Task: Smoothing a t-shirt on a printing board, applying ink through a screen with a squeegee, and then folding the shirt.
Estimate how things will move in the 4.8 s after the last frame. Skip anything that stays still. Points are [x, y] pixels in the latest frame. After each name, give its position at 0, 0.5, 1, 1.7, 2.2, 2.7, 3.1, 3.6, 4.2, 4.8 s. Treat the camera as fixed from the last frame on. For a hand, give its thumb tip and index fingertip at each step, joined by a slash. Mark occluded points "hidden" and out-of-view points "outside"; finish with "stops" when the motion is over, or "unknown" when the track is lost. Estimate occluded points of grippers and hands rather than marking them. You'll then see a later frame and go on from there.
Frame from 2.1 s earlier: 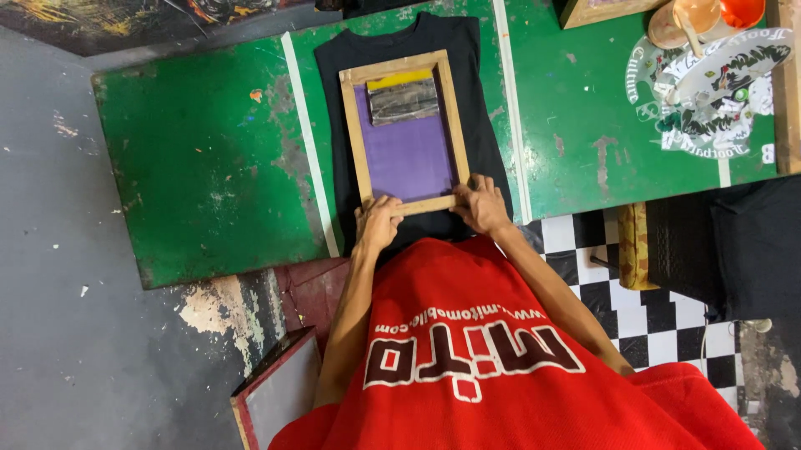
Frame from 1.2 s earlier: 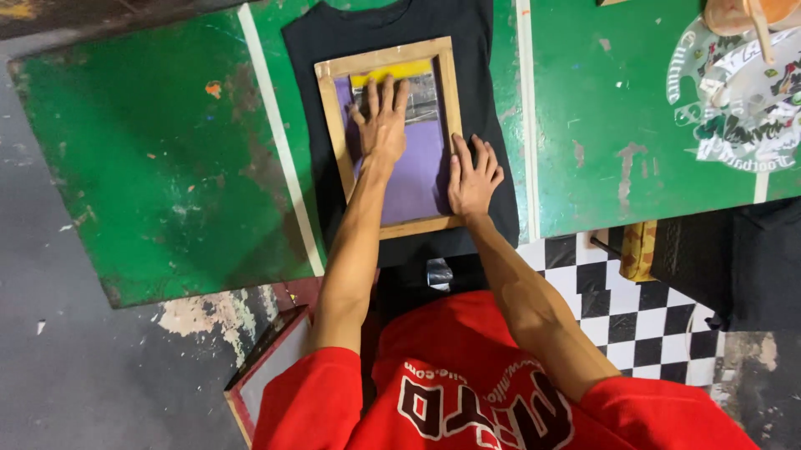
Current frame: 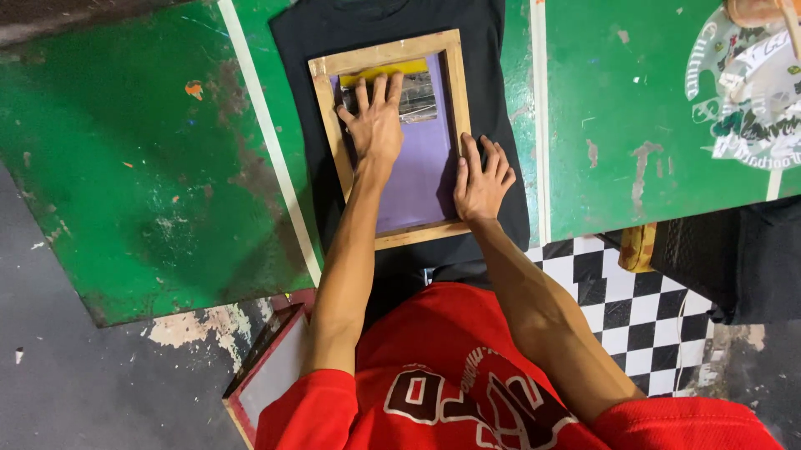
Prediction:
squeegee with yellow blade: [388, 96] [404, 216] [389, 103] [406, 220] [396, 94] [393, 102] [413, 208] [393, 117] [402, 166] [392, 120]
left hand: [384, 122]/[397, 76] [405, 238]/[415, 197] [386, 128]/[400, 82] [407, 242]/[413, 201] [394, 120]/[402, 74] [392, 126]/[402, 82] [412, 220]/[422, 184] [395, 150]/[401, 100] [400, 184]/[413, 146] [393, 148]/[404, 104]

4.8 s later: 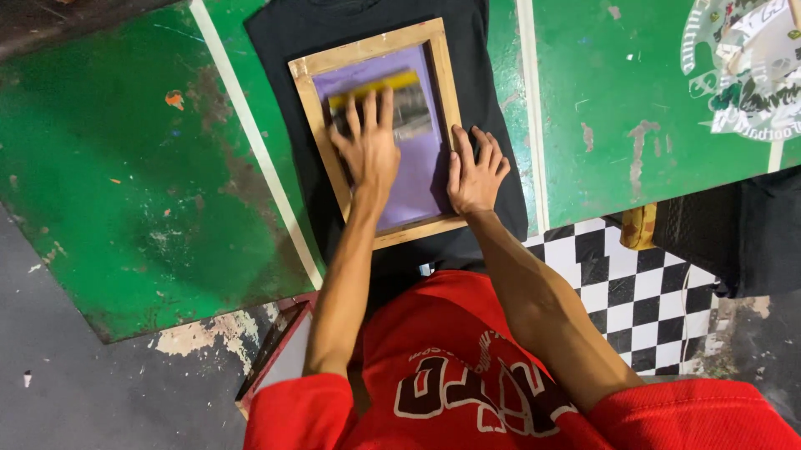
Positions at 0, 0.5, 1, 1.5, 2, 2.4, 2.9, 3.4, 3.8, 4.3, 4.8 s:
small wooden printing screen with purple mesh: [382, 135] [383, 134] [384, 140] [384, 142] [375, 132] [390, 152] [397, 184] [397, 183] [393, 163] [387, 129] [376, 107]
squeegee with yellow blade: [379, 110] [382, 100] [404, 203] [378, 90] [375, 74] [375, 74] [375, 74] [375, 74] [375, 74] [375, 74] [371, 61]
left hand: [379, 138]/[387, 91] [384, 126]/[389, 83] [406, 226]/[410, 178] [385, 149]/[389, 79] [385, 236]/[380, 209] [386, 251]/[387, 234] [385, 278]/[385, 256] [385, 276]/[385, 254] [386, 257]/[386, 238] [387, 222]/[382, 208] [366, 114]/[366, 68]
right hand: [452, 155]/[455, 128] [456, 153]/[458, 128] [454, 158]/[455, 131] [453, 159]/[457, 132] [427, 215]/[437, 170] [460, 236]/[458, 218] [461, 263]/[459, 238] [462, 261]/[462, 236] [461, 250]/[460, 226] [452, 226]/[450, 203] [444, 119]/[449, 95]

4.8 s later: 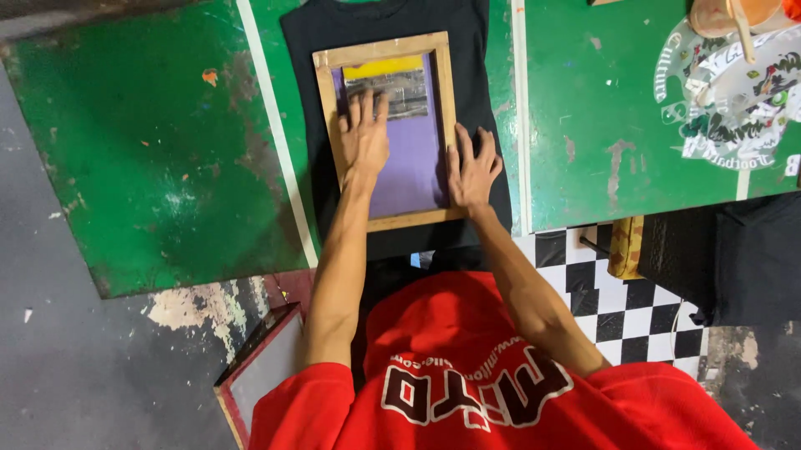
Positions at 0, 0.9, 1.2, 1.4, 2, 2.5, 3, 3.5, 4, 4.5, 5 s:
squeegee with yellow blade: [386, 90] [390, 132] [400, 212] [390, 134] [391, 137] [389, 145] [386, 96] [399, 200] [383, 95] [399, 211] [389, 91]
left hand: [379, 138]/[382, 97] [387, 149]/[395, 112] [398, 225]/[406, 188] [394, 163]/[396, 117] [387, 152]/[395, 117] [391, 176]/[394, 129] [385, 120]/[391, 81] [398, 216]/[403, 178] [381, 118]/[389, 78] [398, 227]/[405, 193] [385, 118]/[394, 75]

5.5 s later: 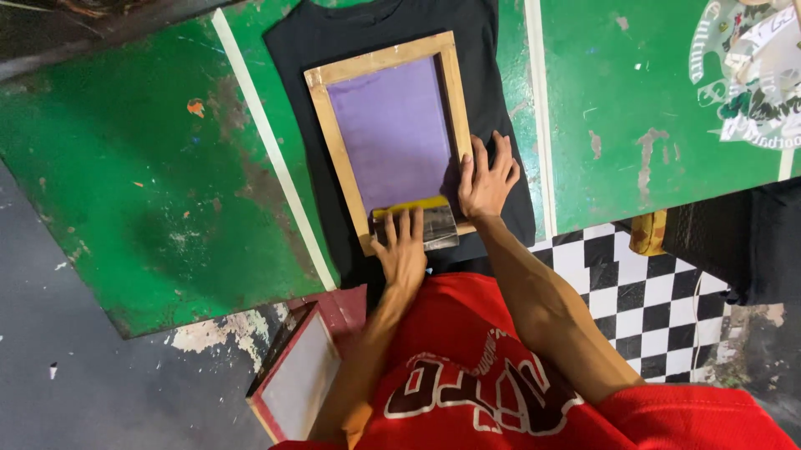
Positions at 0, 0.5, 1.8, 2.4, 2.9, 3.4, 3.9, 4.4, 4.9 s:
small wooden printing screen with purple mesh: [394, 143] [396, 141] [407, 191] [416, 211] [416, 201] [411, 165] [397, 135] [396, 127] [392, 128]
squeegee with yellow blade: [414, 226] [394, 95] [389, 87] [389, 87] [389, 87] [389, 87] [389, 87] [387, 84] [391, 109]
left hand: [412, 239]/[418, 203] [389, 119]/[398, 79] [400, 280]/[399, 258] [405, 295]/[404, 271] [407, 285]/[406, 263] [406, 259]/[407, 241] [399, 187]/[395, 164] [390, 112]/[400, 63] [396, 136]/[406, 91]
right hand: [468, 155]/[472, 136] [472, 155]/[475, 138] [468, 273]/[472, 248] [476, 286]/[482, 262] [479, 279]/[486, 254] [471, 256]/[475, 234] [454, 193]/[467, 164] [458, 148]/[458, 123] [457, 149]/[458, 123]

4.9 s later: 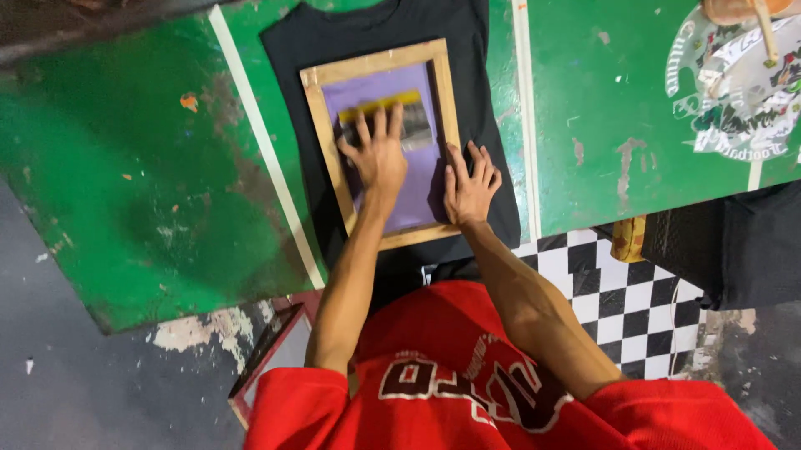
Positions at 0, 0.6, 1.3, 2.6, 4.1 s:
squeegee with yellow blade: [386, 124] [381, 115] [400, 211] [381, 100] [405, 234]
left hand: [391, 152]/[401, 108] [386, 145]/[397, 98] [405, 232]/[414, 190] [386, 125]/[396, 83] [409, 247]/[415, 211]

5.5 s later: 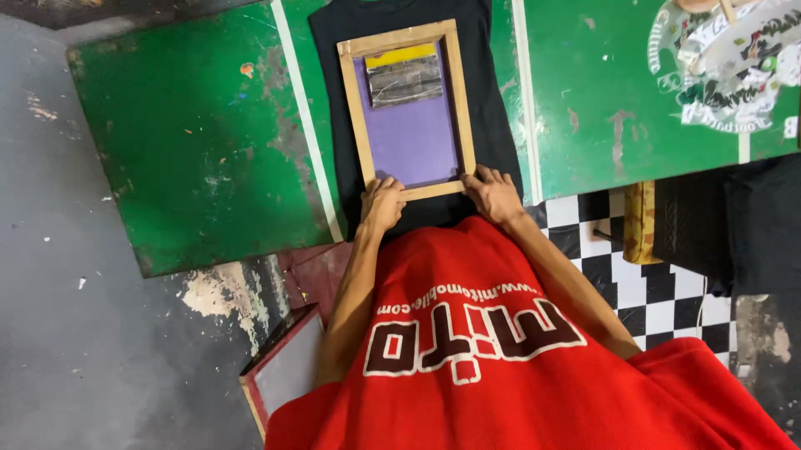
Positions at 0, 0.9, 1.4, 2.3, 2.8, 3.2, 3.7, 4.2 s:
small wooden printing screen with purple mesh: [407, 112] [411, 125] [404, 105] [405, 106] [506, 113] [631, 114] [659, 99] [676, 102]
left hand: [405, 206]/[402, 192] [401, 211]/[399, 192] [396, 198]/[395, 183] [363, 125]/[351, 119] [454, 135]/[438, 131] [570, 135]/[554, 129] [604, 114]/[588, 107] [657, 114]/[614, 111]
right hand: [464, 193]/[462, 181] [470, 198]/[467, 180] [457, 190]/[459, 178] [453, 120]/[467, 95] [560, 124]/[573, 105] [696, 123]/[701, 110] [725, 101]/[727, 89] [720, 111]/[714, 106]

